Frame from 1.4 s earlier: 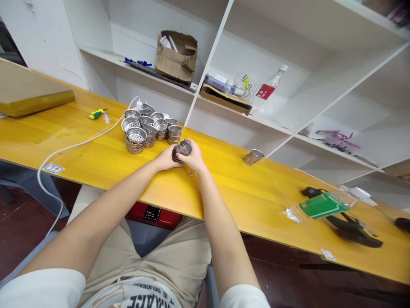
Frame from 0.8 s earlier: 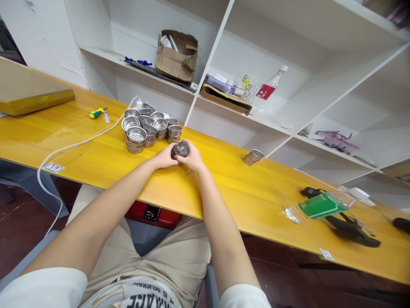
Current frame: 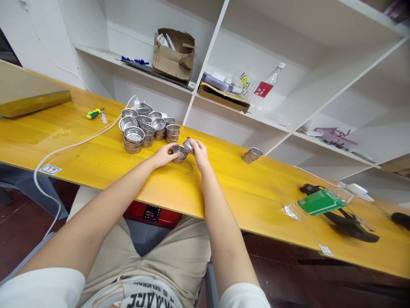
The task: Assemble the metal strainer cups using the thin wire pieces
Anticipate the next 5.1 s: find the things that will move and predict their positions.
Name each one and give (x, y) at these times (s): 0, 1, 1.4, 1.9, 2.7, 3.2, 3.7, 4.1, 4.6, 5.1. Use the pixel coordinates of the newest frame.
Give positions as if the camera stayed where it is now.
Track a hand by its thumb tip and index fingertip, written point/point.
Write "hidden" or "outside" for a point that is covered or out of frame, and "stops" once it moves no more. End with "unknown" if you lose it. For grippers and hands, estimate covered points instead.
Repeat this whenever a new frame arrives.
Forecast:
perforated metal strainer cup: (179, 156) (177, 157) (178, 159) (180, 157) (175, 154) (175, 153) (175, 148) (173, 144) (170, 145) (170, 147)
perforated metal strainer cup: (188, 145) (182, 148) (179, 147) (181, 148) (177, 146) (176, 144) (194, 137) (184, 140) (178, 142) (178, 142)
perforated metal strainer cup: (179, 151) (178, 153) (178, 154) (180, 154) (176, 151) (175, 149) (192, 140) (184, 145) (178, 148) (178, 148)
left hand: (182, 155)/(180, 146) (178, 145)/(179, 142) (178, 145)/(181, 141) (178, 145)/(179, 139) (178, 154)/(176, 137) (178, 154)/(176, 138) (179, 153)/(175, 139) (173, 145)/(170, 143) (171, 133)/(174, 139) (172, 137)/(171, 142)
right hand: (190, 139)/(188, 143) (174, 150)/(179, 139) (180, 144)/(179, 139) (189, 140)/(185, 137) (181, 152)/(178, 148) (178, 150)/(178, 150) (191, 139)/(194, 144) (180, 146)/(187, 149) (187, 146)/(188, 146) (190, 167)/(194, 168)

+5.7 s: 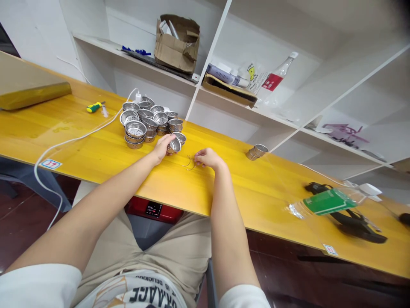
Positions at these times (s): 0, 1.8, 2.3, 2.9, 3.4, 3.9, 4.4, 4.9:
perforated metal strainer cup: (174, 145) (169, 141) (170, 143) (172, 147) (164, 141) (169, 145) (174, 145) (174, 145)
thin curved wire handle: (194, 158) hidden hidden hidden (178, 136) (185, 131) (180, 138) (177, 140)
left hand: (176, 135)/(175, 140) (170, 134)/(179, 139) (170, 134)/(180, 140) (172, 139)/(180, 144) (163, 131)/(176, 139) (170, 133)/(179, 142) (172, 128)/(182, 141) (172, 128)/(180, 142)

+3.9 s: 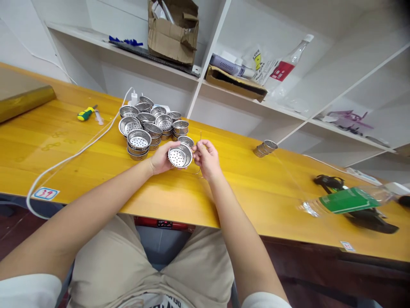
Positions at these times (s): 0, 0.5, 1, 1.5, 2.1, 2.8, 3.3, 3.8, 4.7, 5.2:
perforated metal strainer cup: (180, 156) (184, 155) (183, 154) (182, 153) (181, 154) (181, 152) (191, 151) (189, 147) (187, 145) (203, 140)
thin curved wire handle: (200, 140) (194, 149) (189, 149) (188, 149) (186, 149) (188, 150) (195, 149) (194, 148) hidden hidden
left hand: (180, 142)/(190, 150) (181, 135)/(192, 148) (181, 135)/(189, 149) (179, 135)/(188, 148) (178, 136)/(184, 149) (176, 131)/(188, 142) (185, 139)/(188, 141) (185, 141)/(185, 136) (185, 145)/(181, 138) (180, 141)/(179, 132)
right hand: (196, 142)/(198, 146) (193, 149)/(191, 143) (189, 151)/(189, 145) (189, 153)/(188, 146) (187, 156)/(181, 148) (187, 150)/(192, 149) (196, 152)/(198, 150) (193, 150)/(198, 148) (192, 145)/(198, 149) (207, 142)/(212, 146)

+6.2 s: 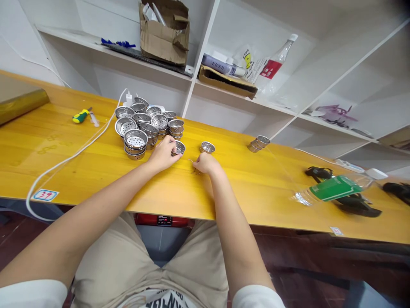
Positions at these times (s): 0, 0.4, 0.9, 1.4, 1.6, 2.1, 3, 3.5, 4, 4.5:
thin curved wire handle: (193, 167) (190, 167) (190, 166) (201, 153) (201, 144) (194, 142) (188, 145) stops
left hand: (180, 155)/(174, 154) (180, 154)/(173, 154) (182, 153)/(177, 134) (183, 155)/(178, 134) (183, 157)/(181, 136) (184, 160)/(185, 141) (183, 160)/(186, 142) (183, 160)/(185, 143) (184, 159)/(185, 142) (186, 157)/(184, 137)
right hand: (194, 165)/(197, 166) (189, 166)/(194, 164) (189, 167)/(192, 161) (198, 149)/(199, 150) (200, 135)/(196, 143) (194, 143)/(189, 146) (188, 146)/(183, 143) (185, 148)/(181, 148) (188, 147)/(183, 150) (184, 147)/(186, 150)

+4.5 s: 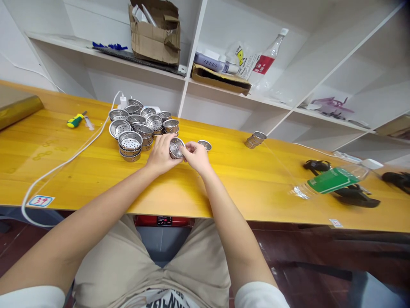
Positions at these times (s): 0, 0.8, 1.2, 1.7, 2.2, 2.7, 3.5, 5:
perforated metal strainer cup: (177, 148) (206, 144) stops
thin curved wire handle: (200, 170) (200, 170) (197, 169) (191, 168) (188, 155) (185, 161) (184, 169) (184, 156)
left hand: (182, 157)/(178, 137) (177, 155)/(174, 142) (175, 157)/(173, 147) (176, 157)/(174, 145) (178, 158)/(175, 145) (178, 159)/(174, 146) (179, 159)/(176, 145) (183, 163)/(179, 146)
right hand: (179, 147)/(182, 150) (218, 140)/(217, 145) (197, 168)/(202, 169) (193, 166)/(195, 163) (189, 150)/(189, 153) (192, 156)/(191, 157) (187, 165)/(188, 165) (185, 148)/(188, 152)

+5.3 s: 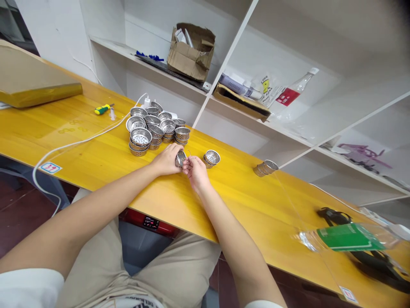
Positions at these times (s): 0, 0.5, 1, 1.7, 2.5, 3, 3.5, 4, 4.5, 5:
perforated metal strainer cup: (181, 159) (182, 161) (183, 161) (183, 158) (221, 149) (216, 154) stops
right hand: (188, 156)/(189, 160) (191, 153)/(192, 164) (188, 153)/(193, 165) (186, 158)/(191, 161) (223, 151)/(228, 155) (208, 155)/(224, 148) (207, 157)/(221, 151) (210, 156)/(215, 157) (211, 156)/(215, 162) (210, 156)/(222, 151)

